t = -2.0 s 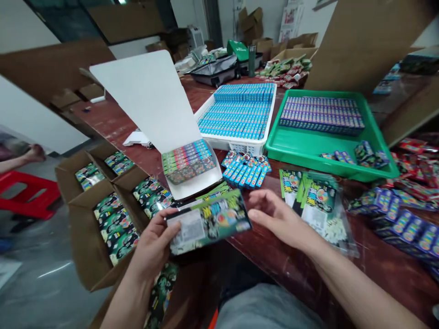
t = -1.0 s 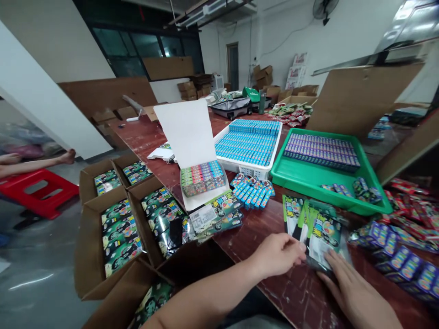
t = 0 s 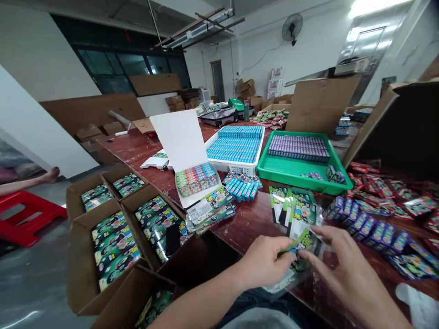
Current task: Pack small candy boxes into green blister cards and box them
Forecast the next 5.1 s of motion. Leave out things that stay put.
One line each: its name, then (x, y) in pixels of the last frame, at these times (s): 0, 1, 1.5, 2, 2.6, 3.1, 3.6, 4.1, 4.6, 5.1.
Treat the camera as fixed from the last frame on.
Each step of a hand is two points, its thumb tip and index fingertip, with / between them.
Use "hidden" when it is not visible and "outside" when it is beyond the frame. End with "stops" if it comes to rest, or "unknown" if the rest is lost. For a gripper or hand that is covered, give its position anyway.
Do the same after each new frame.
green card in clear sleeve: (295, 258) (286, 234) (279, 224) (276, 240) (278, 238) (275, 236) (269, 239) (266, 236) (277, 227) (276, 230)
small blue candy box: hidden hidden hidden hidden hidden hidden (288, 196) (326, 225) (347, 226) (340, 244)
left hand: (297, 258)/(304, 259) (283, 208)/(283, 206) (276, 202)/(262, 189) (266, 209)/(268, 209) (272, 202)/(270, 203) (269, 206)/(279, 204) (277, 203)/(282, 203) (273, 209)/(266, 212) (270, 193)/(264, 201) (275, 197)/(269, 205)
right hand: (305, 252)/(308, 233) (297, 218)/(293, 216) (290, 229)/(291, 216) (282, 207)/(274, 204) (279, 201)/(278, 205) (264, 191)/(264, 175) (291, 209)/(293, 186) (327, 243)/(341, 214) (350, 245)/(374, 217) (348, 271)/(341, 227)

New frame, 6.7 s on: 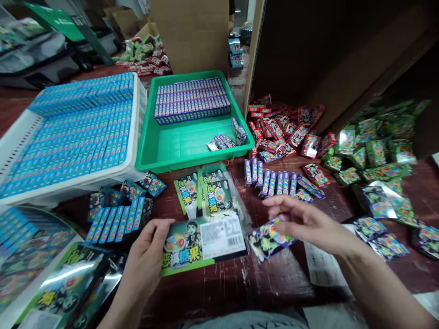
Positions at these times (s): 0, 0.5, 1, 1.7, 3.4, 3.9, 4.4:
green card in clear sleeve: (203, 241) (211, 222) (223, 221) (222, 211) hidden hidden (258, 203)
small purple candy box: (272, 238) (251, 210) (291, 170) (296, 184) hidden hidden hidden
small red candy box: (316, 175) (316, 175) (316, 175) (316, 175) (316, 175) (312, 171) (329, 200)
left hand: (173, 220)/(174, 223) (181, 212)/(182, 214) (192, 206)/(189, 210) (196, 195)/(193, 201) unknown
right hand: (275, 219)/(269, 201) (261, 215)/(268, 185) (292, 189)/(293, 174) (300, 196)/(311, 159) (319, 205)/(304, 183) (334, 186)/(314, 159) (357, 234)/(331, 171)

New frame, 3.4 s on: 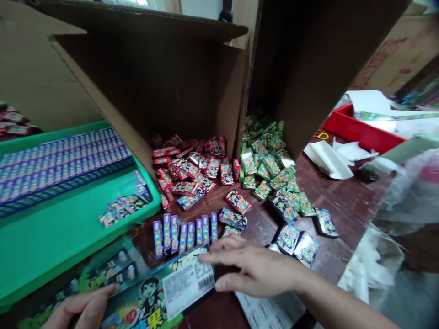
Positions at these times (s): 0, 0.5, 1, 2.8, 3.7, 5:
green card in clear sleeve: hidden hidden (170, 303) hidden outside outside
small red candy box: (238, 202) (238, 204) (229, 274) hidden hidden hidden
small green candy box: (248, 164) (248, 164) (248, 164) (252, 170) outside hidden
right hand: (224, 284)/(206, 254) (258, 216)/(233, 195) outside/(217, 239) (253, 179)/(243, 156) outside/(173, 307) outside/(180, 312)

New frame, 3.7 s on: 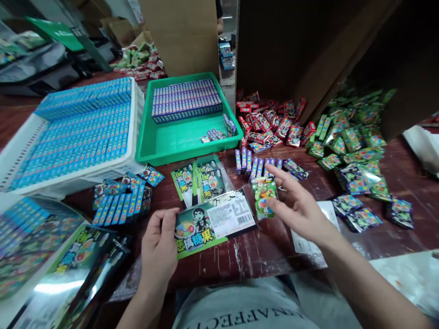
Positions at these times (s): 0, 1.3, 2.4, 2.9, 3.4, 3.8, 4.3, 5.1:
green card in clear sleeve: (213, 222) (219, 223) (260, 247) (274, 242) (280, 243) (295, 256) (287, 254) (281, 260)
left hand: (174, 213)/(177, 215) (143, 253)/(174, 215) (244, 213)/(245, 213) (270, 212)/(268, 212) (275, 219)/(276, 216) (307, 225)/(314, 230) (292, 217)/(293, 220) (287, 229)/(277, 221)
right hand: (265, 200)/(266, 169) (252, 212)/(255, 187) (269, 221)/(263, 213) (285, 215)/(282, 215) (303, 224)/(291, 217) (296, 204)/(288, 200) (324, 204)/(321, 204) (295, 226)/(299, 199)

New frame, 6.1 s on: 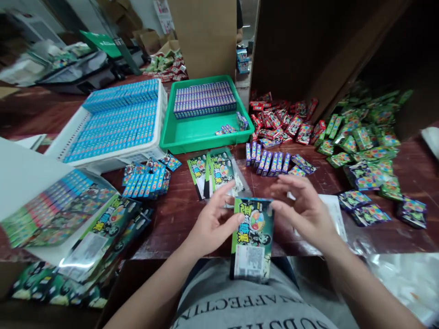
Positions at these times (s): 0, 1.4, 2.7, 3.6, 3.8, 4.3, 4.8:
green card in clear sleeve: (252, 238) (142, 258) (92, 253) hidden hidden hidden hidden
stack of filled candy packs: (111, 249) (111, 249) (111, 249) (139, 259) (150, 271) (184, 280) (186, 257)
left hand: (241, 214)/(234, 188) (138, 276)/(151, 252) (104, 232)/(108, 229) (133, 246)/(127, 232) (142, 251)/(141, 227) (134, 293)/(144, 255) (177, 290)/(152, 256)
right hand: (276, 202)/(281, 178) (157, 214)/(143, 211) (137, 244)/(127, 243) (150, 240)/(127, 247) (164, 249)/(137, 252) (192, 295)/(201, 255) (214, 263)/(197, 208)

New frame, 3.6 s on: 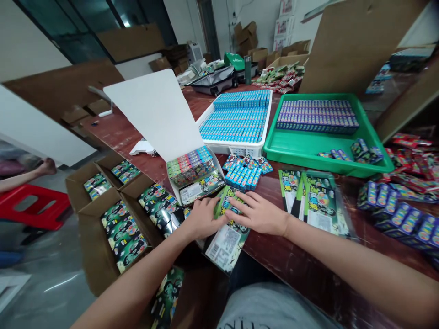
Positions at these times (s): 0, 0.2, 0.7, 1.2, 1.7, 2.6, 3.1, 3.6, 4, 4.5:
stack of filled candy packs: (229, 228) (239, 245) (279, 280) (284, 260) (268, 256) (197, 197) (179, 173) (189, 163) (197, 160) (216, 162)
left hand: (230, 215)/(224, 201) (238, 225)/(237, 205) (241, 257)/(245, 230) (257, 280)/(246, 235) (213, 205)/(211, 187) (200, 195)/(206, 181) (187, 165)/(191, 159) (184, 171)/(185, 157) (188, 184)/(197, 169) (212, 182)/(209, 159)
right hand: (243, 220)/(228, 214) (253, 234)/(236, 223) (294, 304)/(291, 268) (316, 290)/(310, 221) (285, 274)/(268, 233) (215, 218)/(205, 187) (195, 190)/(186, 170) (188, 182)/(184, 167) (223, 168)/(219, 154) (311, 195)/(310, 170)

